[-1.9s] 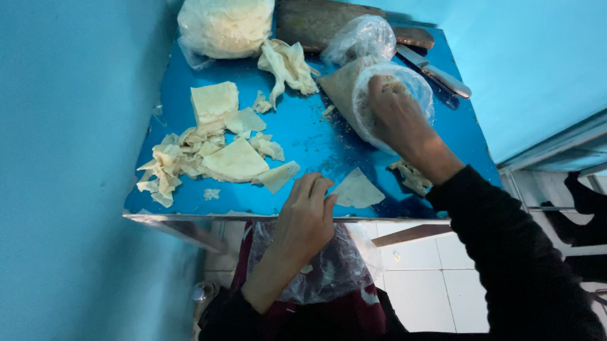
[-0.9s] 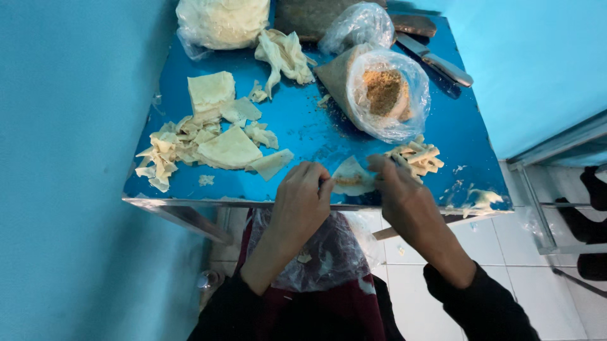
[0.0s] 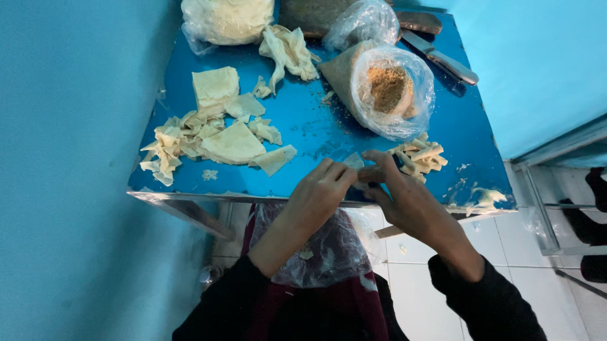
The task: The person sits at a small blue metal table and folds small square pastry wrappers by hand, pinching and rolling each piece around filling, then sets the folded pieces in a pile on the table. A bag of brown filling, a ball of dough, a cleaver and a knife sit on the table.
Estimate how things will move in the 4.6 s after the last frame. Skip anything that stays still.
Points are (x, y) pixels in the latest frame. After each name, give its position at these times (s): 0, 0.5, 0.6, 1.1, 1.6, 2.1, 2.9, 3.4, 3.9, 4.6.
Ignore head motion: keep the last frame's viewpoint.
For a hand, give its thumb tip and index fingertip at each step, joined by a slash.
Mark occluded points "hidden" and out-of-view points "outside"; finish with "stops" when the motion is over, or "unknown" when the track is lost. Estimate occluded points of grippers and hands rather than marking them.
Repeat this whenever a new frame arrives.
thin pastry wrapper: (275, 159) (275, 159) (275, 159) (275, 159) (275, 159) (275, 159) (275, 159) (274, 159) (325, 194) (338, 203)
left hand: (341, 186)/(349, 179) (343, 180)/(348, 172) (345, 187)/(347, 181) (348, 160)/(342, 153) (337, 186)/(340, 178) (349, 161)/(329, 121) (239, 154)/(241, 137) (265, 152)/(263, 147) (318, 180)/(319, 174) (334, 195)/(337, 193)
right hand: (368, 194)/(363, 160) (362, 171)/(356, 139) (372, 176)/(361, 150) (362, 166)/(354, 137) (365, 174)/(363, 145) (378, 178)/(367, 138) (442, 133)/(446, 108) (288, 153)/(282, 123) (333, 193)/(329, 156) (359, 192)/(353, 159)

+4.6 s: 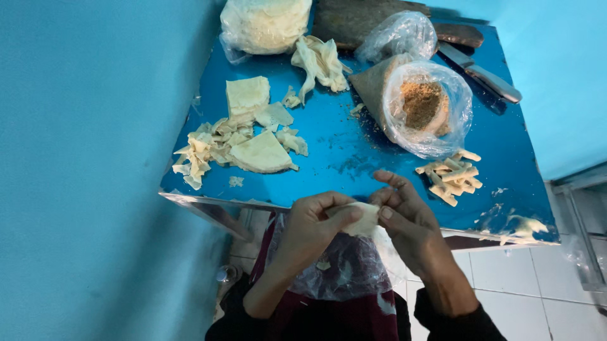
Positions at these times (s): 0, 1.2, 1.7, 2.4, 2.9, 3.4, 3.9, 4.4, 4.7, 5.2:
thin pastry wrapper: (360, 219) (372, 201) (373, 202) (376, 199) (374, 200) (367, 200) (358, 201) (367, 199) stops
left hand: (358, 211)/(360, 208) (350, 227)/(356, 211) (342, 226)/(359, 212) (353, 226)/(363, 209) (352, 221)/(360, 211) (347, 205)/(342, 193) (345, 204)/(336, 203) (350, 201)/(343, 200) (351, 204)/(354, 199) (358, 212)/(359, 203)
right hand: (384, 209)/(379, 174) (552, 258)/(524, 220) (536, 257)/(507, 238) (397, 220)/(380, 183) (420, 113)/(414, 90) (429, 102)/(444, 77) (385, 211)/(369, 180) (398, 204)/(393, 177) (400, 207)/(394, 171) (382, 209)/(376, 179)

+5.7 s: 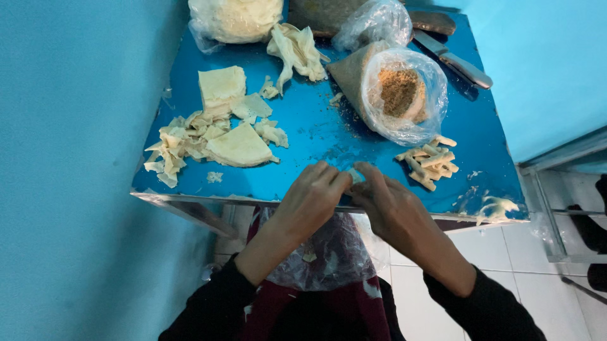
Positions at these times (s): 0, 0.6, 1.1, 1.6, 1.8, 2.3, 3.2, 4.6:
stack of wedge-shaped pastry wrappers: (239, 146) (239, 146) (239, 146) (239, 146) (239, 146) (239, 146) (267, 145) (311, 189)
left hand: (340, 189)/(341, 186) (335, 198)/(337, 191) (340, 183)/(343, 171) (335, 211)/(336, 197) (350, 199)/(345, 165) (254, 174)/(241, 145) (269, 151)/(268, 136) (288, 164)/(301, 123)
right hand: (357, 196)/(359, 165) (360, 192)/(362, 168) (359, 185)/(359, 155) (364, 195)/(366, 175) (375, 210)/(361, 173) (434, 178)/(435, 150) (285, 142)/(292, 112) (320, 189)/(335, 164)

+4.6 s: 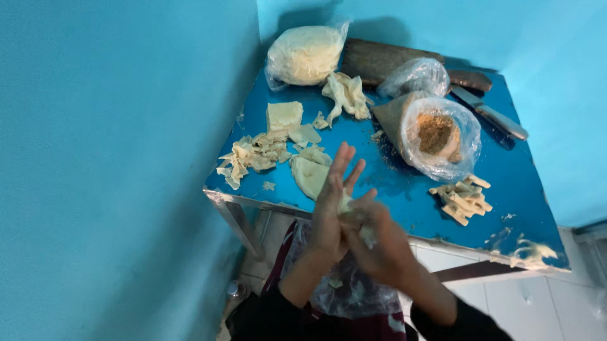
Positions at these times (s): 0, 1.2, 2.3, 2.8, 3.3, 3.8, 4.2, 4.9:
thin pastry wrapper: hidden hidden hidden hidden hidden hidden (424, 227) (393, 210)
stack of wedge-shaped pastry wrappers: (349, 207) (388, 211) (377, 207) (378, 208) (381, 211) (384, 211) (367, 211) (308, 169)
left hand: (333, 181)/(345, 151) (370, 207)/(381, 200) (379, 214)/(377, 199) (382, 218)/(378, 198) (386, 223)/(381, 199) (389, 226)/(381, 206) (358, 206)/(356, 194) (375, 237)/(380, 223)
right hand: (356, 211)/(372, 190) (407, 206)/(424, 175) (388, 223)/(408, 197) (390, 223)/(406, 197) (392, 229)/(408, 201) (394, 229)/(409, 199) (440, 227)/(442, 205) (421, 227)/(421, 191)

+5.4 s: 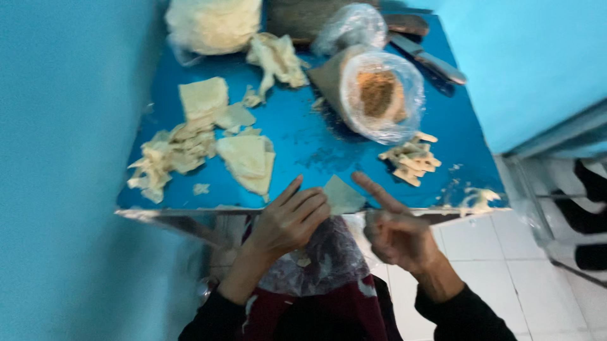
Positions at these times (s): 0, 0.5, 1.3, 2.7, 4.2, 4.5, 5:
left hand: (321, 213)/(325, 206) (318, 214)/(325, 207) (324, 215)/(331, 204) (325, 212)/(323, 208) (328, 215)/(334, 202) (330, 213)/(334, 204) (331, 192)/(332, 190)
right hand: (379, 219)/(355, 180) (494, 236)/(472, 199) (363, 200)/(339, 170) (379, 111)/(387, 89) (365, 203)/(351, 173) (362, 212)/(349, 176) (345, 191)/(341, 150)

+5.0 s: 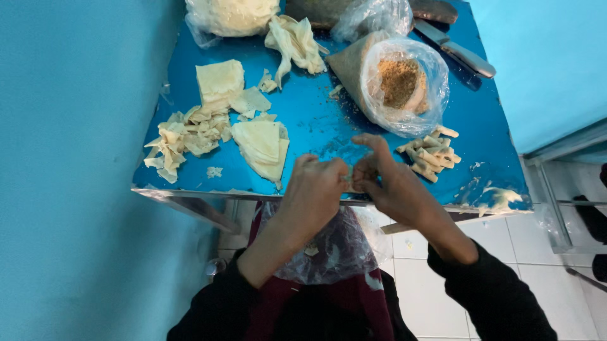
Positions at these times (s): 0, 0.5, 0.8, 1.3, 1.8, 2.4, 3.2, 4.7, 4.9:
stack of wedge-shaped pastry wrappers: (259, 145) (259, 145) (259, 145) (259, 145) (259, 145) (259, 145) (268, 142) (394, 188) (392, 191)
left hand: (343, 183)/(345, 181) (339, 178)/(341, 180) (337, 176)/(337, 171) (333, 187)/(339, 181) (355, 189)/(343, 153) (260, 170)/(240, 140) (270, 155)/(242, 115) (256, 150)/(259, 133) (260, 151)/(261, 135)
right hand: (358, 183)/(356, 140) (362, 180)/(357, 146) (367, 183)/(358, 156) (369, 186)/(362, 154) (375, 207)/(361, 166) (457, 137)/(467, 105) (282, 152)/(263, 109) (408, 183)/(383, 174) (391, 178)/(386, 180)

